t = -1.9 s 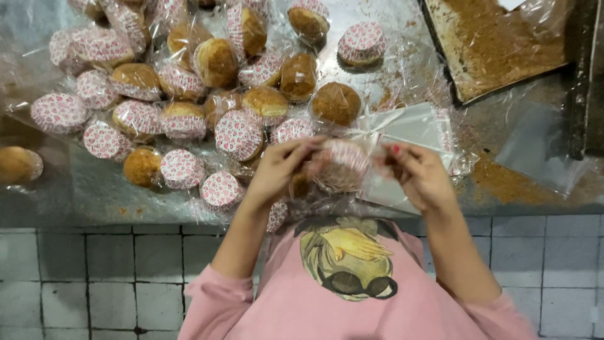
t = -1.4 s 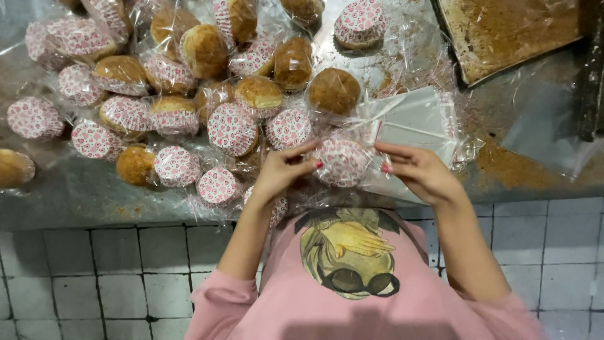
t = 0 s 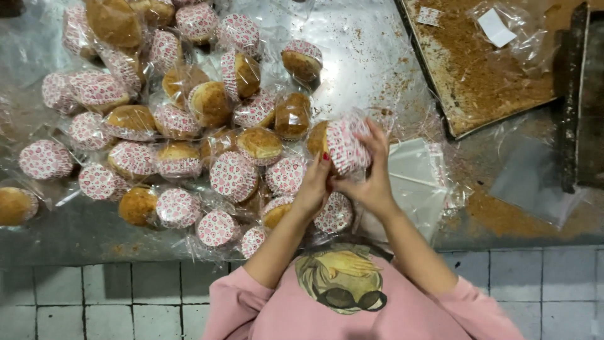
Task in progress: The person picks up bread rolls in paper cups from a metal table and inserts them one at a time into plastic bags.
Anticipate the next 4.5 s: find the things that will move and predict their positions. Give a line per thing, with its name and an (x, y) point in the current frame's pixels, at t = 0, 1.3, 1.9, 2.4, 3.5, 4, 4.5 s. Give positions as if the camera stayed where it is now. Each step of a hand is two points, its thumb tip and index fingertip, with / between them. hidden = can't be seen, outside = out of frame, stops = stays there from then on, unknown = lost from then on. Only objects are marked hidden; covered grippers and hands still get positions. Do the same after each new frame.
bagged roll in patterned paper cup: (347, 145) (351, 286) (340, 301) (349, 254) (347, 223) (339, 195) (240, 201)
left hand: (330, 156)/(338, 141) (342, 226)/(351, 241) (347, 232)/(348, 226) (196, 182)/(203, 181) (319, 241)/(317, 214) (324, 189)/(315, 168) (246, 208)/(241, 192)
right hand: (327, 185)/(356, 136) (352, 284)/(343, 216) (349, 299)/(350, 219) (353, 257)/(389, 190) (392, 245)/(386, 216) (357, 187)/(358, 169) (376, 167)/(383, 163)

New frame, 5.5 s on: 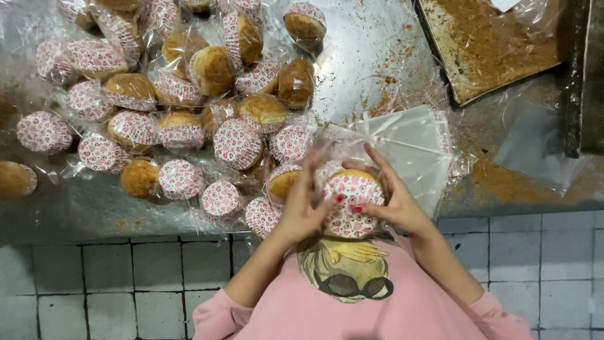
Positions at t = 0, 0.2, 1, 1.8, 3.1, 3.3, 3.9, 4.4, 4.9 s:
bagged roll in patterned paper cup: (352, 201) (348, 221) (361, 191) (383, 135) hidden hidden hidden hidden hidden
bagged roll in patterned paper cup: (305, 25) (305, 25) (305, 25) (305, 25) (298, 19) (307, 41) (366, 174) (378, 236) (389, 193)
left hand: (341, 197)/(321, 142) (354, 184)/(356, 175) (334, 165)/(333, 144) (355, 167)/(352, 145) (177, 106)/(179, 110) (305, 110)/(261, 64) (338, 168)/(309, 108) (379, 162)/(380, 160) (297, 151)/(301, 119)
right hand: (356, 218)/(366, 146) (353, 226)/(364, 161) (370, 202)/(410, 136) (413, 178)/(409, 159) (312, 41)/(313, 41) (329, 23)/(324, 33) (368, 198)/(381, 123) (371, 253)/(382, 158) (386, 189)/(432, 133)

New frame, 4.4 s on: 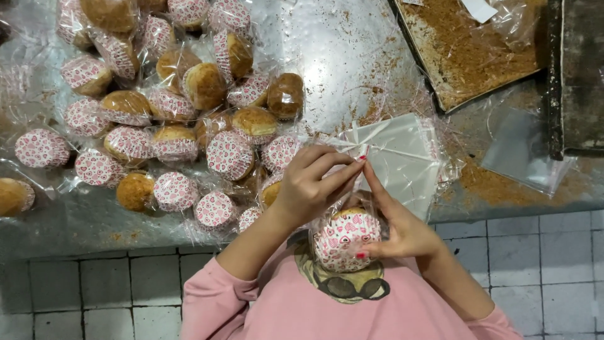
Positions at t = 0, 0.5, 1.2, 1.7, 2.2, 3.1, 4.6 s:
bagged roll in patterned paper cup: (346, 239) (363, 198) (385, 120) (381, 146) (328, 170) hidden hidden
bagged roll in patterned paper cup: (285, 95) (285, 95) (285, 95) (285, 95) (285, 95) (293, 128) (279, 148)
left hand: (357, 169)/(358, 167) (282, 161)/(284, 131) (327, 132)/(348, 143) (359, 143)/(355, 124) (334, 194)/(342, 152) (278, 170)/(250, 120) (182, 51)/(163, 29)
right hand: (354, 258)/(361, 165) (368, 195)/(410, 140) (457, 145)/(424, 147) (402, 149)/(403, 130) (370, 169)/(373, 156) (323, 128)/(319, 116) (276, 156)/(292, 128)

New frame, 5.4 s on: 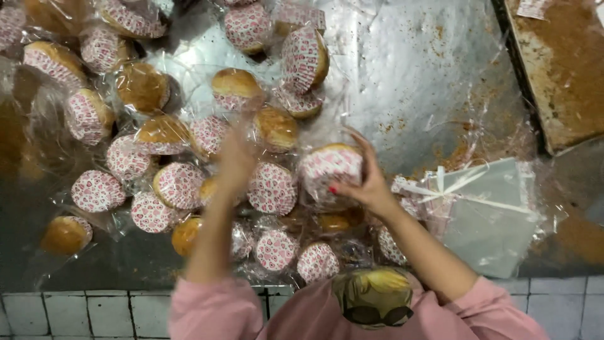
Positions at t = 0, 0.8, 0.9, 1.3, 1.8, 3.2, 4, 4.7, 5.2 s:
bagged roll in patterned paper cup: (330, 172) outside (462, 339) (509, 324) (505, 225) hidden hidden hidden hidden
bagged roll in patterned paper cup: (394, 244) (394, 244) (394, 244) (394, 244) (394, 244) (390, 247) (451, 313) (460, 291) (444, 256)
left hand: (270, 140)/(238, 99) (507, 311)/(509, 304) (472, 287)/(473, 276) (496, 301)/(507, 291) (462, 231)/(464, 222) (389, 266)/(383, 225) (484, 302)/(484, 288) (421, 283)/(414, 272) (414, 251)/(424, 245)
right hand: (325, 192)/(349, 130) outside/(492, 286) outside/(522, 285) outside/(576, 273) (582, 257)/(545, 229) (405, 269)/(399, 235) (451, 312)/(470, 264) (491, 315)/(534, 254) (519, 255)/(500, 247)

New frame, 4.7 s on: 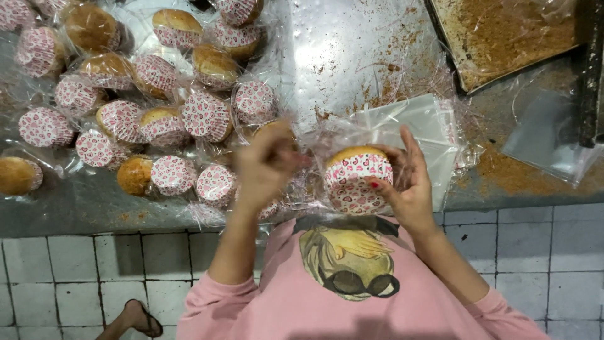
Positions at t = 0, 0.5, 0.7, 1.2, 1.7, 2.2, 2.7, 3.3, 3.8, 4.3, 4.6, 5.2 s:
bagged roll in patterned paper cup: (358, 178) (348, 153) (353, 100) (356, 141) (344, 151) hidden hidden hidden hidden hidden hidden hidden
bagged roll in patterned paper cup: (272, 139) (272, 139) (272, 139) (272, 139) (272, 139) (272, 139) (333, 163) (351, 230) (344, 238) (376, 249) (430, 217) (504, 193)
left hand: (306, 150)/(298, 136) (310, 134)/(322, 132) (299, 108)/(325, 118) (332, 145)/(325, 129) (338, 183)/(349, 133) (271, 160)/(292, 133) (310, 166)/(321, 142) (360, 174)/(359, 164) (335, 144)/(335, 139) (383, 170)/(388, 170) (196, 133)/(205, 128) (435, 186)/(445, 181)
right hand: (374, 185)/(411, 129) (406, 140)/(393, 138) (418, 126)/(396, 122) (389, 149)/(387, 132) (369, 157)/(367, 150) (319, 149)/(317, 136) (337, 190)/(348, 130) (358, 251)/(366, 160) (349, 255)/(365, 161) (368, 263)/(385, 168) (414, 225)/(463, 154) (522, 194)/(503, 184)

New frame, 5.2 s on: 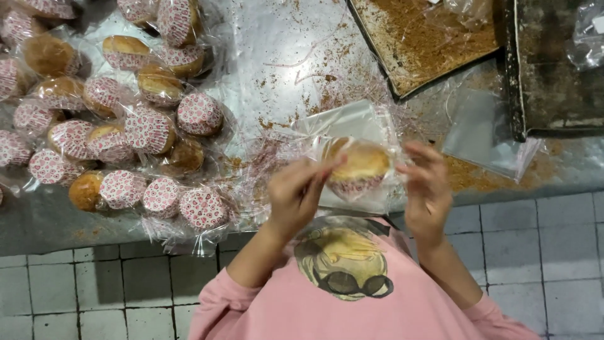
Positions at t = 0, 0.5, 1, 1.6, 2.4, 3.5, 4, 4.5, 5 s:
bagged roll in patterned paper cup: (357, 168) (325, 130) (304, 169) (282, 172) hidden hidden hidden hidden hidden
bagged roll in patterned paper cup: (149, 129) (149, 129) (149, 129) (149, 129) (158, 127) (243, 221) (244, 226) (268, 192) (280, 190)
left hand: (327, 174)/(336, 168) (276, 124)/(291, 126) (279, 170)/(275, 156) (279, 200)/(279, 158) (186, 141)/(150, 120) (244, 176)/(249, 170) (258, 169)/(261, 165) (141, 146)/(138, 127) (152, 142)/(156, 134)
right hand: (411, 177)/(395, 170) (375, 129)/(365, 123) (339, 165)/(332, 150) (307, 168)/(305, 159) (247, 153)/(247, 135) (266, 242)/(269, 171) (248, 245)/(269, 168) (270, 206)/(306, 140) (281, 202)/(313, 141)

